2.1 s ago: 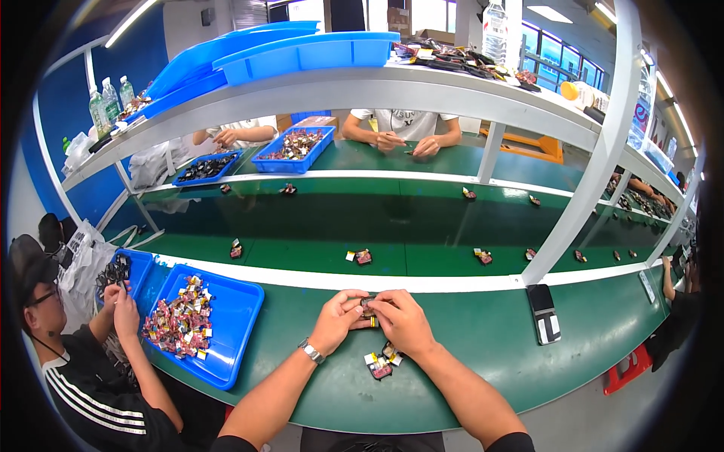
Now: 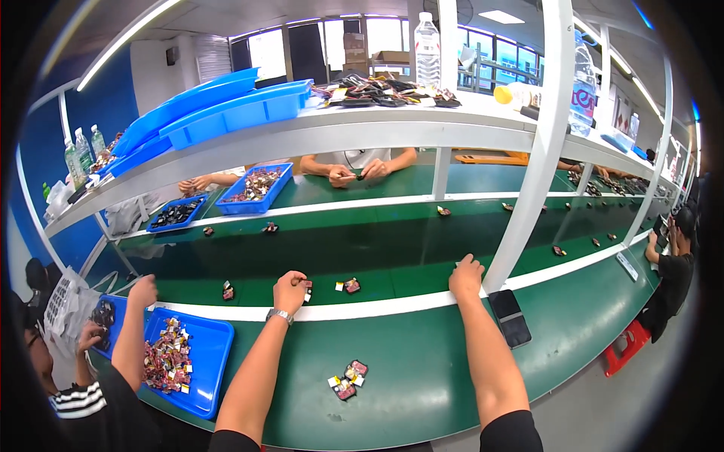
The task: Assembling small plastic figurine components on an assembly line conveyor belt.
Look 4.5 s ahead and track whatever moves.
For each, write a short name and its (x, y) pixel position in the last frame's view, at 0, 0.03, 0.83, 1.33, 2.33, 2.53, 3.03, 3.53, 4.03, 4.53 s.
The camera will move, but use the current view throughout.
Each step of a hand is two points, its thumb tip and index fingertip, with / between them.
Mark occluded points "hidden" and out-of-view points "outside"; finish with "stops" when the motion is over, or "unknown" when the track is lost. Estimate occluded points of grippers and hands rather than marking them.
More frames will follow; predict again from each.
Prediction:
small red and black figurine part with tags: (305, 289) (306, 288) (345, 300) stops
small red and black figurine part with tags: (459, 266) (462, 264) (315, 342) (314, 338) (318, 342) stops
left hand: (303, 283)/(304, 281) (304, 282)/(304, 279) (325, 329)/(335, 320) (329, 336)/(336, 321) (327, 337)/(335, 327) stops
right hand: (456, 270)/(468, 262) (459, 271)/(470, 263) (342, 343)/(330, 320) (340, 343)/(336, 335) (337, 344)/(334, 338) (335, 344)/(331, 337) (334, 343)/(329, 336) (337, 339)/(332, 333) stops

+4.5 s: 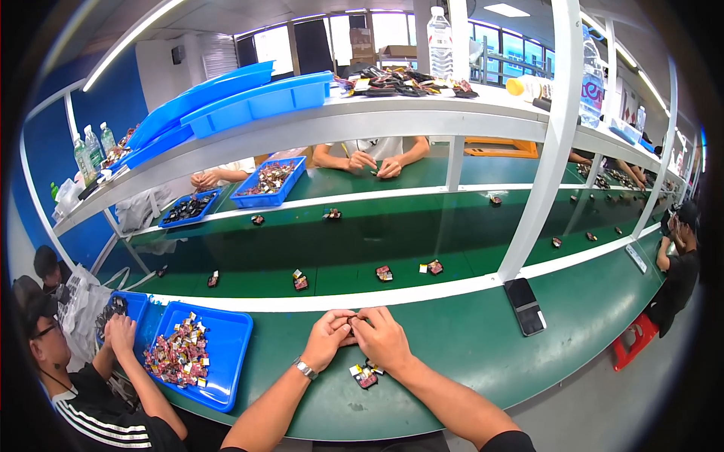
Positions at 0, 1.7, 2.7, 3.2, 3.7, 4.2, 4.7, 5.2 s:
small red and black figurine part with tags: (353, 325) (474, 258) stops
small red and black figurine part with tags: (433, 268) (449, 263) (327, 332) (332, 328) (337, 332) (345, 329) (351, 324) (355, 323)
right hand: (359, 326)/(359, 324) (449, 271)/(460, 252) (362, 333)/(357, 322) (363, 331)/(360, 327) (363, 332)/(361, 328) (357, 330)/(356, 325) (352, 328)/(351, 323) (354, 331)/(350, 323)

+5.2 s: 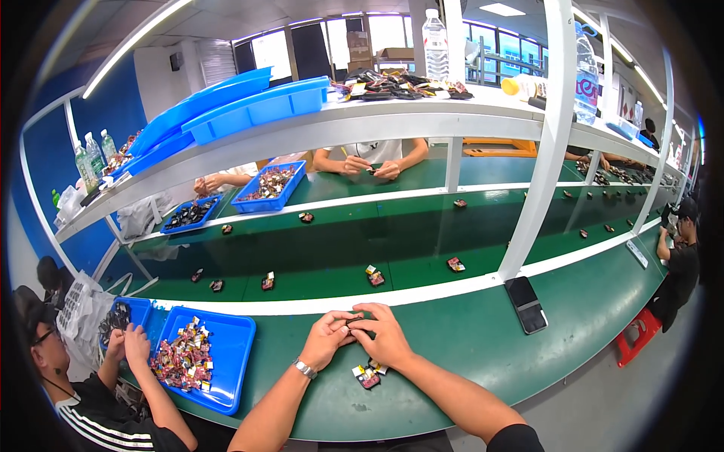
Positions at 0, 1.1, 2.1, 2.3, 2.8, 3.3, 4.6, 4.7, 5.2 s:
small red and black figurine part with tags: (355, 322) (343, 318) (343, 325) (346, 327) (344, 327) (371, 286) stops
small red and black figurine part with tags: (374, 277) (374, 277) (374, 277) (374, 277) (374, 277) (374, 277) (326, 341) (326, 338) (330, 336)
left hand: (347, 326)/(351, 316) (345, 325)/(349, 313) (348, 323)/(352, 314) (349, 322)/(352, 315) (349, 324)/(351, 315) (346, 318)/(342, 303) (353, 325)/(358, 312) stops
right hand: (356, 332)/(352, 324) (357, 330)/(350, 322) (356, 326)/(354, 318) (360, 322)/(358, 312) (358, 323)/(356, 313) (377, 276)/(381, 270) (365, 336)/(359, 326) (365, 336)/(364, 328) (369, 336)/(365, 330)

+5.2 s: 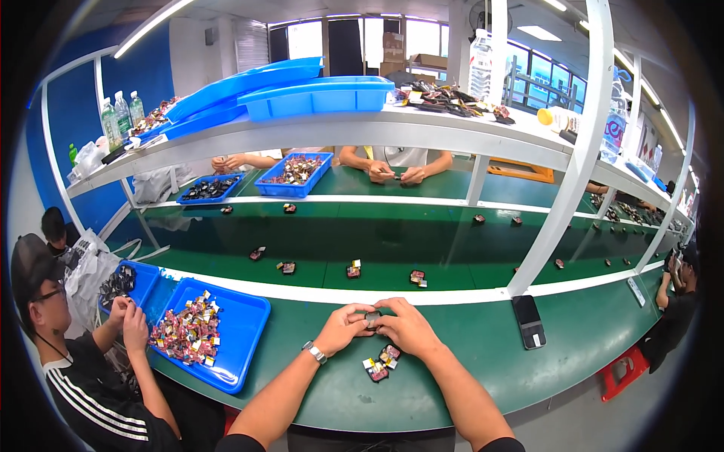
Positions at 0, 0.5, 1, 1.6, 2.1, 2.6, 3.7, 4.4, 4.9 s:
small red and black figurine part with tags: (372, 321) (371, 319) (377, 317) (377, 316) (374, 314) (375, 313) (373, 315) (380, 315) (448, 273)
right hand: (381, 331)/(378, 325) (376, 329)/(376, 325) (372, 326)/(370, 321) (369, 326)/(365, 319) (367, 326)/(362, 316) (370, 321)/(370, 315) (370, 320)/(371, 317) (372, 317)/(373, 309) (449, 270)/(455, 268)

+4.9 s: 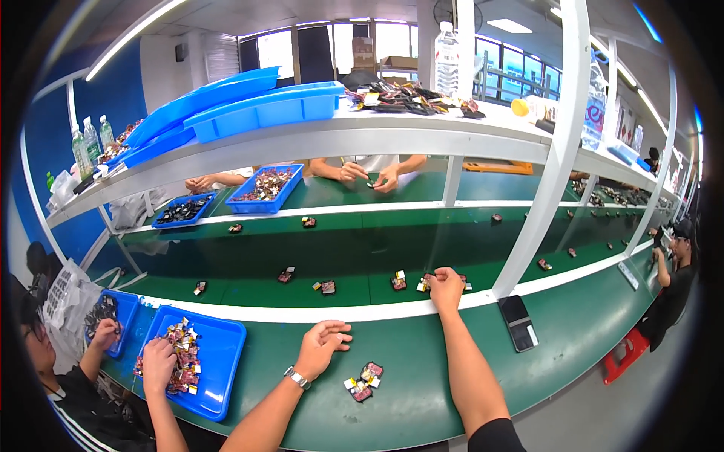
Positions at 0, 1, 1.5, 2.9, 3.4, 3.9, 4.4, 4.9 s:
small red and black figurine part with tags: (428, 282) (488, 274) stops
small red and black figurine part with tags: (398, 281) (342, 344) (344, 338) (347, 335) (354, 334) stops
left hand: (340, 336)/(343, 325) (342, 331)/(353, 327) (341, 333)/(344, 324) (339, 330)/(340, 322) (334, 334)/(336, 325) (346, 339)/(351, 327) (352, 346)/(355, 328) (343, 340)/(346, 328)
right hand: (431, 276)/(437, 274) (357, 348)/(351, 328) (354, 339)/(351, 330) (355, 342)/(346, 333) (348, 341)/(349, 337) (358, 344)/(359, 339) (359, 344)/(360, 342) (354, 348)/(352, 340)

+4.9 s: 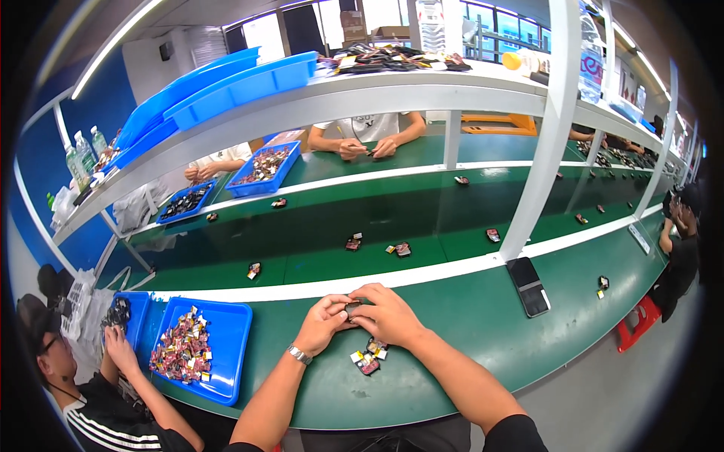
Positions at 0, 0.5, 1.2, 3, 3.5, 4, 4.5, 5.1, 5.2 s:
small red and black figurine part with tags: (353, 310) (359, 309) (354, 307) (341, 310) (341, 307) (357, 256) (375, 255) stops
small red and black figurine part with tags: (402, 250) (402, 250) (402, 250) (402, 250) (402, 250) (402, 250) (461, 240) (350, 318) (350, 320)
right hand: (358, 320)/(355, 313) (353, 319)/(352, 313) (351, 317)/(348, 311) (351, 313)/(350, 306) (348, 319)/(346, 305) (370, 255)/(379, 235) (460, 246)/(475, 233) (378, 318)/(363, 294) (377, 321)/(361, 296)

